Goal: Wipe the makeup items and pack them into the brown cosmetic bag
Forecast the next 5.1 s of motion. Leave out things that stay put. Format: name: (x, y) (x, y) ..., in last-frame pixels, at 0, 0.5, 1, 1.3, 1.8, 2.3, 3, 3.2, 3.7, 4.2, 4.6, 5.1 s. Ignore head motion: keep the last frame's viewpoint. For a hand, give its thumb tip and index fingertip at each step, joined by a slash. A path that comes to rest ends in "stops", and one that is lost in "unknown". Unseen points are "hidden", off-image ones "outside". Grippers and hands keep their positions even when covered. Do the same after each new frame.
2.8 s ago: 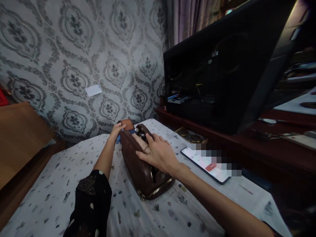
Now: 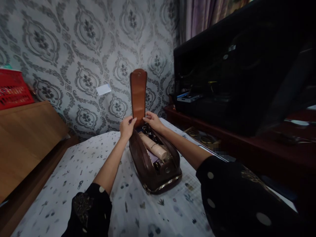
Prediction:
blue wiping cloth: hidden hidden hidden (138, 135) (143, 153) (142, 160) (148, 159) (148, 158) (153, 160) (129, 175) (84, 175) (84, 184)
left hand: (137, 118)/(133, 124) (136, 121)/(138, 119) (138, 127)/(142, 123) (140, 129)/(143, 125) (142, 139)/(147, 133) (156, 164)/(158, 148) (162, 170)/(166, 158) (172, 183)/(167, 159) (163, 170)/(159, 156) (131, 162)/(133, 158) (102, 171)/(103, 169) (105, 160)/(103, 164)

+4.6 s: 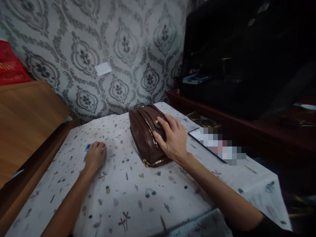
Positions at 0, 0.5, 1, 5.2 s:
blue wiping cloth: (89, 149) (89, 156) (92, 153) hidden
left hand: (105, 148)/(106, 147) (107, 138)/(106, 142) (132, 108)/(132, 106) (137, 102)/(136, 105)
right hand: (154, 131)/(156, 118) (149, 126)/(148, 116) (147, 120)/(152, 109) (141, 125)/(144, 116)

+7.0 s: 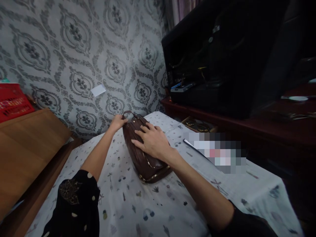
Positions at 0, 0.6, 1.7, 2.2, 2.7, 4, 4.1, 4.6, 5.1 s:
left hand: (129, 120)/(125, 120) (134, 118)/(133, 115) (129, 119)/(126, 122) (134, 120)/(130, 120) (129, 113)/(130, 114) (140, 116)/(139, 120) (137, 117)/(135, 119) (132, 122)/(129, 127) (133, 132)/(129, 127)
right hand: (132, 140)/(135, 132) (133, 139)/(136, 130) (133, 140)/(137, 130) (135, 140)/(138, 131) (134, 141)/(142, 128) (135, 140)/(142, 130) (135, 140)/(141, 130) (141, 141)/(141, 132) (140, 142)/(141, 132)

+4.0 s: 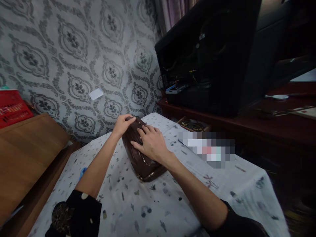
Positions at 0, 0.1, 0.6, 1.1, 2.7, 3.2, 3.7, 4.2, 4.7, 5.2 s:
left hand: (136, 118)/(135, 121) (133, 119)/(131, 121) (129, 124)/(126, 128) (130, 133)/(126, 128) (139, 120)/(137, 124) (133, 127)/(131, 128) (127, 129)/(126, 134) (140, 127)/(140, 126) (143, 124)/(140, 128) (130, 132)/(125, 136)
right hand: (132, 141)/(138, 131) (132, 141)/(137, 131) (137, 142)/(137, 133) (137, 142)/(138, 133) (146, 142)/(143, 137) (142, 144)/(143, 137) (141, 145)/(142, 136) (147, 149)/(152, 138) (147, 149)/(150, 138) (142, 154)/(149, 136)

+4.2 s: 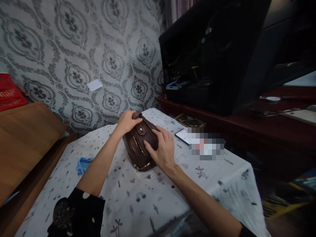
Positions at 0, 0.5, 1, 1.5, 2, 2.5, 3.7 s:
left hand: (139, 119)/(139, 118) (143, 117)/(140, 120) (129, 124)/(125, 127) (132, 127)/(129, 132) (145, 121)/(143, 123) (148, 122)/(144, 126) (146, 127)/(146, 124)
right hand: (146, 140)/(151, 130) (146, 140)/(149, 130) (141, 145)/(149, 129) (136, 148)/(148, 128) (153, 147)/(155, 138) (152, 147)/(154, 137) (156, 143)/(161, 133)

